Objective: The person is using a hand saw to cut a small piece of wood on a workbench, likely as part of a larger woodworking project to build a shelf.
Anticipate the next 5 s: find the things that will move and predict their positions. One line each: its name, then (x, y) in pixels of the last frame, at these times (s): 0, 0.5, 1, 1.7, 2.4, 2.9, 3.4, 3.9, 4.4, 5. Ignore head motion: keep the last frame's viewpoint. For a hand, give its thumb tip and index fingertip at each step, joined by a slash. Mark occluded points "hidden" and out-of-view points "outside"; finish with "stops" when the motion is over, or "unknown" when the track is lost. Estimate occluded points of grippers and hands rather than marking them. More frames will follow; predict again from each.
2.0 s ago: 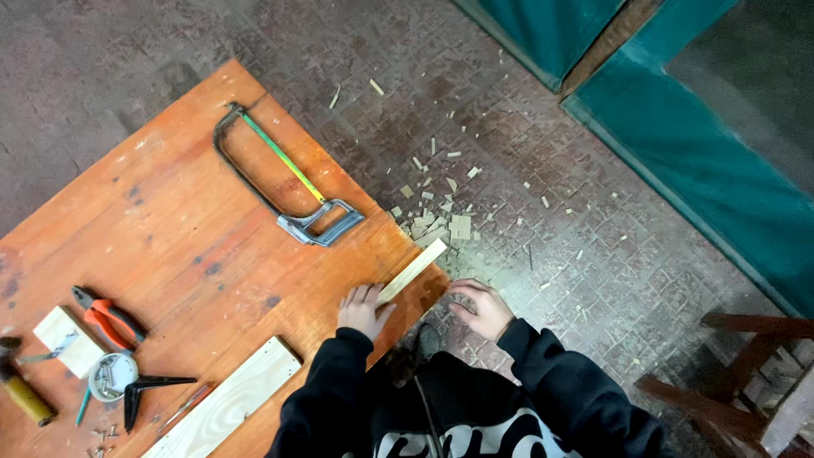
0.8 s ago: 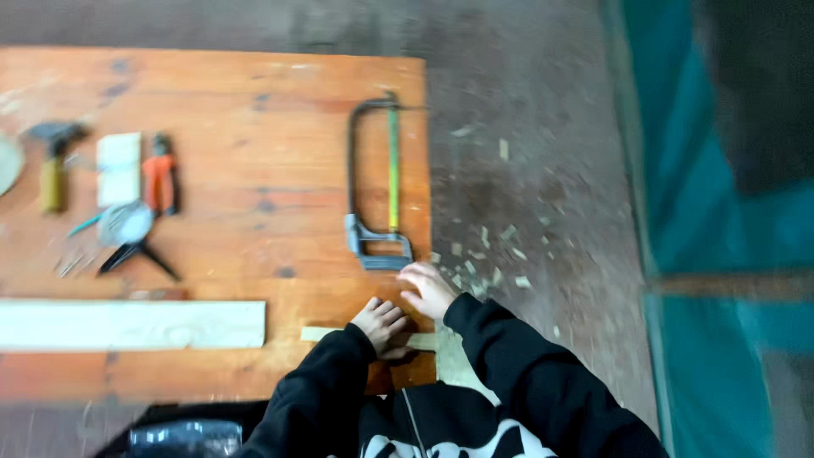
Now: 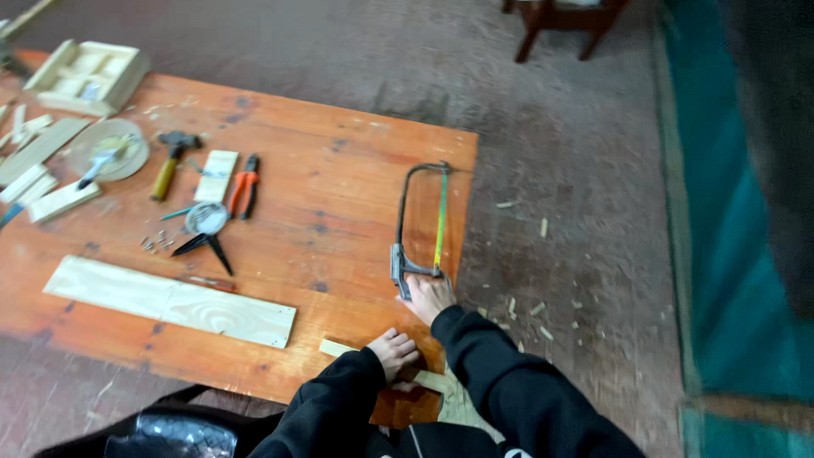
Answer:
hacksaw with gray handle and yellow-green blade: (421, 229) (504, 310) (504, 432) (498, 427) (486, 396) (483, 375) (480, 380) (488, 417) (482, 385) (485, 372)
small thin wooden strip: (384, 366) (392, 367) (445, 390) (455, 394) (448, 387) stops
left hand: (420, 387)/(412, 357) (425, 392)/(429, 369) (432, 398)/(441, 378) (447, 397)/(446, 378) (441, 397)/(444, 377) (438, 397)/(443, 379) (436, 394)/(444, 376) (448, 394)/(445, 376) (440, 399)/(444, 378) (438, 393)/(445, 377)
right hand: (398, 297)/(413, 283) (535, 384)/(510, 412) outside outside outside (481, 436)/outside (477, 442)/outside outside (473, 440)/outside (474, 422)/(457, 453)

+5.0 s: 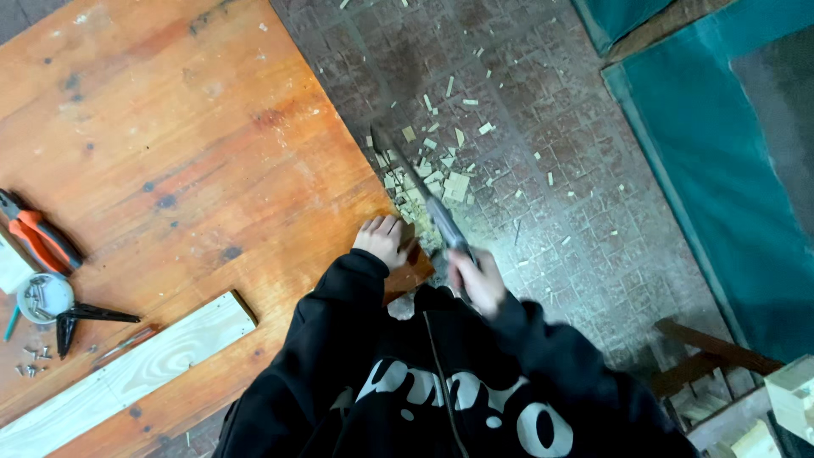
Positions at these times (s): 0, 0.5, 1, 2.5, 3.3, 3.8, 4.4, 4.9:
hacksaw with gray handle and yellow-green blade: (426, 197) (429, 217) (449, 240) (419, 199) (418, 197) (417, 193) (426, 204) (458, 245)
right hand: (446, 248)/(451, 283) (452, 273)/(470, 307) (481, 294)/(501, 338) (439, 248)/(455, 279) (434, 240)/(452, 274) (439, 239)/(457, 274) (449, 252)/(464, 290) (487, 303)/(512, 350)

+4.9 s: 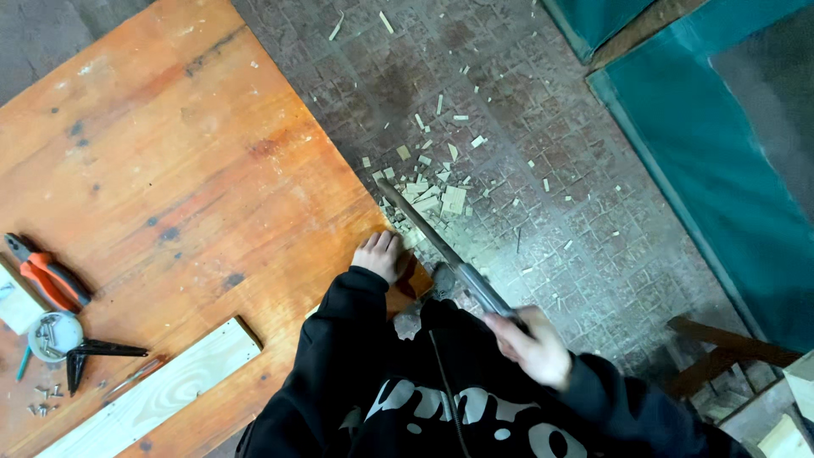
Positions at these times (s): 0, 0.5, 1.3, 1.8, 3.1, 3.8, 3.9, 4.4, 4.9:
hacksaw with gray handle and yellow-green blade: (450, 256) (443, 245) (447, 254) (435, 242) (460, 264) (435, 245) (422, 226) (440, 250) (452, 263)
small thin wooden strip: (411, 240) (410, 238) (419, 254) stops
left hand: (403, 255)/(398, 241) (393, 262)/(395, 240) (406, 270)/(406, 259) (412, 279)/(404, 264) (404, 273)/(406, 261) (405, 283)/(407, 259) (413, 276)/(409, 252) (417, 274)/(406, 261) (409, 279)/(406, 257)
right hand: (483, 310)/(511, 355) (475, 298)/(496, 332) (477, 301)/(500, 336) (455, 313)/(469, 320) (488, 326)/(510, 364) (457, 288)/(477, 327) (443, 269)/(461, 303) (464, 300)/(486, 338) (489, 326)/(504, 359)

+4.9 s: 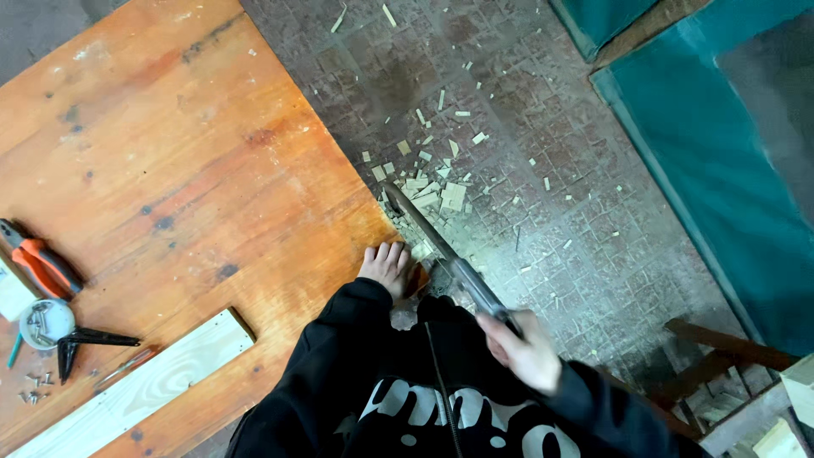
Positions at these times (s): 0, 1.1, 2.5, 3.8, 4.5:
hacksaw with gray handle and yellow-green blade: (449, 256) (453, 264) (437, 243) (410, 213) (407, 212)
right hand: (486, 320)/(500, 354) (490, 332)/(503, 360) (463, 294)/(482, 332) (434, 271)/(445, 298) (427, 274)/(442, 298)

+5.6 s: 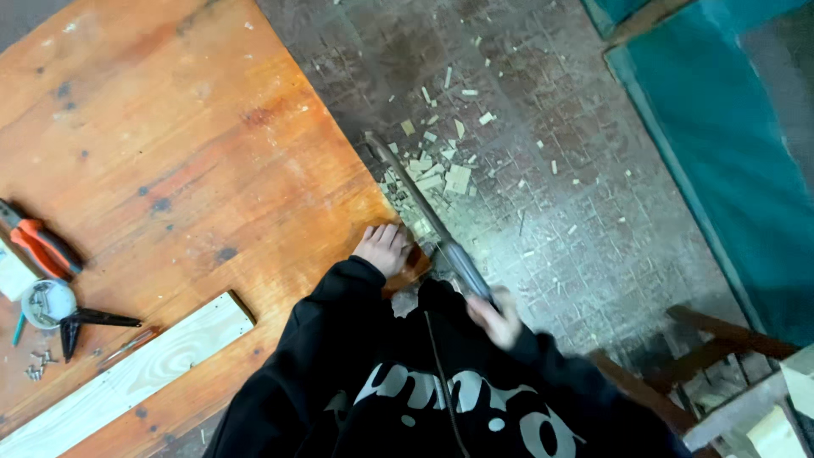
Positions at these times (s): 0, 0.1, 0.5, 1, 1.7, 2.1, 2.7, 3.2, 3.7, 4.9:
hacksaw with gray handle and yellow-green blade: (431, 221) (418, 202) (452, 246) (435, 223) (455, 252) (419, 205) (415, 207) (441, 221) (460, 251) (444, 231)
right hand: (471, 298)/(480, 301) (437, 255)/(455, 288) (483, 312)/(500, 347) (451, 272)/(473, 315) (485, 327)/(488, 350) (435, 253)/(457, 287) (427, 252)/(454, 290) (468, 276)/(489, 309) (498, 318)/(524, 366) (468, 286)/(484, 319)

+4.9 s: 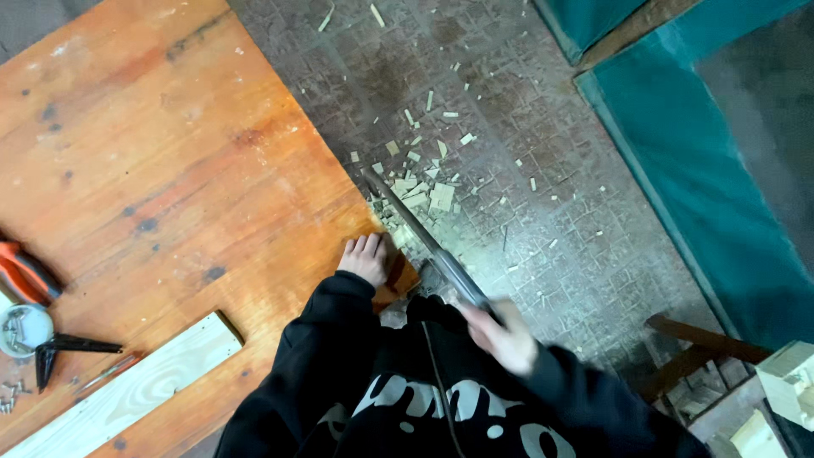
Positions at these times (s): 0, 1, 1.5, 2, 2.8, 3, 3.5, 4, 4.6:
hacksaw with gray handle and yellow-green blade: (431, 246) (390, 201) (409, 217) (413, 223) (416, 230) (437, 246) (412, 221) (437, 238) (440, 232)
small thin wooden strip: (401, 237) (396, 239) (359, 283) (355, 278) (403, 241) (403, 240) (402, 239) (404, 236) (408, 232)
left hand: (384, 255)/(385, 240) (381, 260)/(382, 243) (393, 266)/(398, 253) (396, 262)/(396, 250) (393, 258)/(389, 237) (399, 256)/(389, 236) (404, 251)/(387, 237) (404, 258)/(387, 237) (407, 248)/(391, 237)
right hand: (456, 298)/(473, 330) (407, 242)/(427, 271) (419, 259)/(437, 294) (425, 269)/(437, 303) (430, 286)/(449, 319) (468, 303)/(496, 344) (430, 266)/(450, 301) (463, 291)/(483, 329) (464, 282)/(486, 325)

